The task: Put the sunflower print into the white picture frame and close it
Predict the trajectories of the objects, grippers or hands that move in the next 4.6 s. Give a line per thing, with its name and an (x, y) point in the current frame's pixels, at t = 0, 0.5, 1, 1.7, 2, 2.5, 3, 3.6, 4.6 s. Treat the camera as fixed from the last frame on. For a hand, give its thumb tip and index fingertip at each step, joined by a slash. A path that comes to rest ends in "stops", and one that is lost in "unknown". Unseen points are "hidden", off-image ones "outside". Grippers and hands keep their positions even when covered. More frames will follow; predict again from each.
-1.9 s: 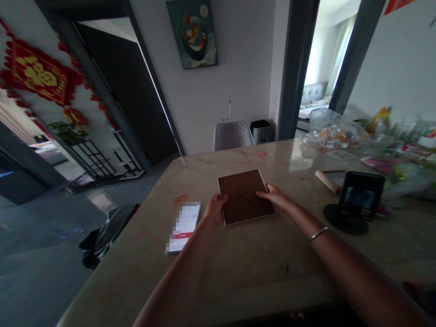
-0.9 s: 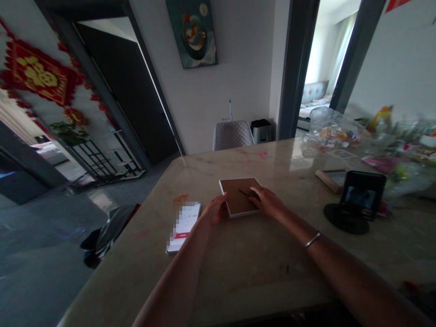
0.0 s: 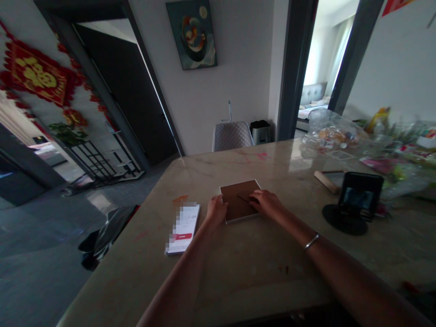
white picture frame: (244, 200) (245, 200) (245, 200) (244, 200) (244, 200) (243, 192) (238, 182) (251, 196) (248, 203)
left hand: (228, 204)/(228, 198) (227, 193)/(218, 174) (223, 199)/(216, 179) (226, 203)/(217, 189) (226, 203)/(221, 194) (226, 192)/(222, 184) unknown
right hand: (251, 203)/(248, 198) (264, 185)/(261, 164) (267, 189)/(261, 169) (262, 195)/(261, 183) (260, 196)/(259, 184) (257, 194)/(258, 184) (245, 203)/(238, 202) (264, 187)/(261, 188) (257, 191)/(261, 194)

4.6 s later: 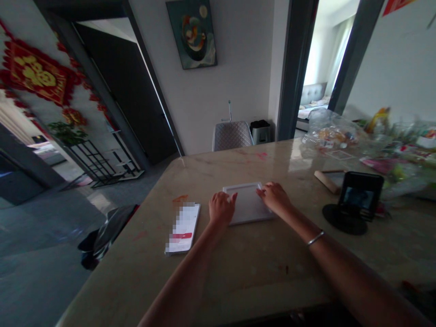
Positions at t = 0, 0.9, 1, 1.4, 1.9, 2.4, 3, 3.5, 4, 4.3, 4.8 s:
white picture frame: (248, 203) (248, 203) (248, 203) (248, 203) (249, 196) (249, 182) (244, 196) stops
left hand: (235, 194)/(231, 199) (225, 185)/(228, 207) (224, 185)/(228, 207) (231, 199)/(225, 198) (235, 203)/(231, 198) (247, 207)/(250, 199) (221, 189)/(230, 187) (226, 196)/(229, 200) (227, 195)/(232, 195) (226, 192)/(232, 190) (224, 192)/(232, 189)
right hand: (257, 191)/(261, 194) (260, 179)/(264, 198) (260, 179)/(263, 198) (260, 192)/(266, 199) (264, 184)/(262, 182) (248, 191)/(260, 165) (241, 212)/(231, 196) (249, 201)/(247, 191) (251, 203)/(247, 197) (253, 200)/(246, 196) (252, 199)/(249, 198)

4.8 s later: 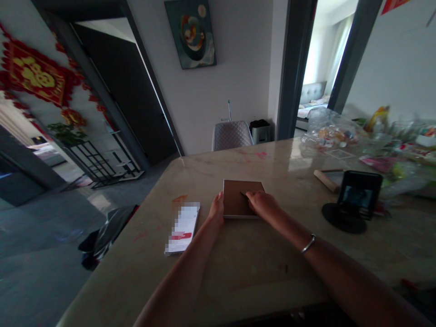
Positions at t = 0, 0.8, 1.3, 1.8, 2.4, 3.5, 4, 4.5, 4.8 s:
white picture frame: (245, 198) (258, 218) (265, 237) (261, 237) (257, 239) (250, 207) (242, 202) (235, 198) (238, 188)
brown backing board: (245, 197) (258, 218) (265, 237) (261, 237) (257, 239) (250, 207) (242, 202) (235, 197) (238, 187)
left hand: (224, 191)/(231, 189) (232, 192)/(236, 194) (243, 195)/(246, 194) (241, 193)/(244, 196) (241, 193)/(245, 193) (218, 189)/(223, 191) unknown
right hand: (252, 199)/(248, 198) (250, 189)/(248, 186) (245, 200)/(242, 193) (253, 197)/(249, 196) (252, 199)/(246, 202) (263, 176)/(254, 182) unknown

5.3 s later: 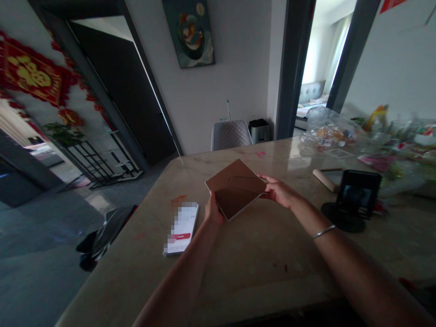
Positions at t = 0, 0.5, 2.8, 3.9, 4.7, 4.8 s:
white picture frame: (235, 188) (236, 192) (242, 197) stops
brown backing board: (235, 188) (236, 191) (239, 187) hidden (275, 177) (275, 177)
left hand: (214, 190)/(221, 189) (213, 193)/(221, 194) (220, 196)/(225, 193) (221, 205)/(225, 199) (220, 208)/(220, 200) (220, 208)/(221, 200)
right hand: (265, 191)/(257, 176) (264, 189)/(257, 178) (254, 191)/(254, 188) unknown

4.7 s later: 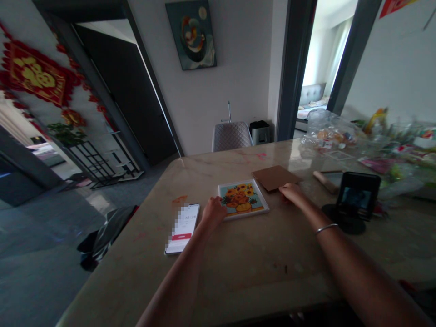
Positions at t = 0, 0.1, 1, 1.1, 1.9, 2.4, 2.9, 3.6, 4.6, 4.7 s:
left hand: (221, 208)/(222, 201) (221, 208)/(222, 201) (224, 204)/(224, 200) (224, 205)/(224, 200) (225, 205)/(225, 200) (226, 205)/(225, 200) (228, 206)/(225, 201) (227, 205)/(225, 201) (244, 219)/(229, 202) (244, 217)/(229, 202)
right hand: (279, 189)/(279, 192) (277, 187)/(278, 192) (257, 197)/(259, 198) (258, 198)/(258, 197) (254, 199)/(254, 197) (256, 196)/(256, 198) (258, 196)/(255, 196) (253, 201)/(259, 195) (248, 199)/(257, 196) (248, 199)/(256, 197)

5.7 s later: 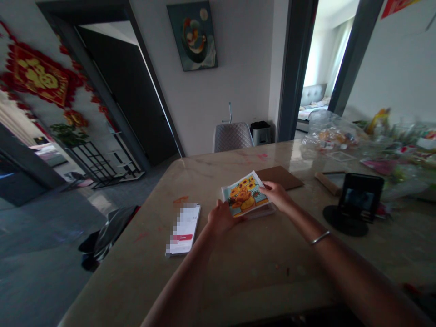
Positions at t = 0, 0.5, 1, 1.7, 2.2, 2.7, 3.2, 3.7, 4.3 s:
sunflower print: (245, 194) (255, 172) (235, 194) (246, 196) (247, 201) stops
left hand: (247, 219)/(229, 203) (244, 199)/(238, 192) (235, 197)/(235, 194) (233, 199)/(226, 187) (231, 202)/(228, 190) (226, 200)/(226, 194) (229, 203)/(230, 199) (231, 204)/(233, 202) (234, 206)/(235, 201)
right hand: (259, 188)/(259, 183) (263, 181)/(258, 177) (241, 204)/(236, 201) (264, 191)/(261, 187) (265, 196)/(263, 197) (266, 196)/(263, 198) (266, 197)/(262, 195) (267, 197)/(262, 197) (267, 197)/(265, 201)

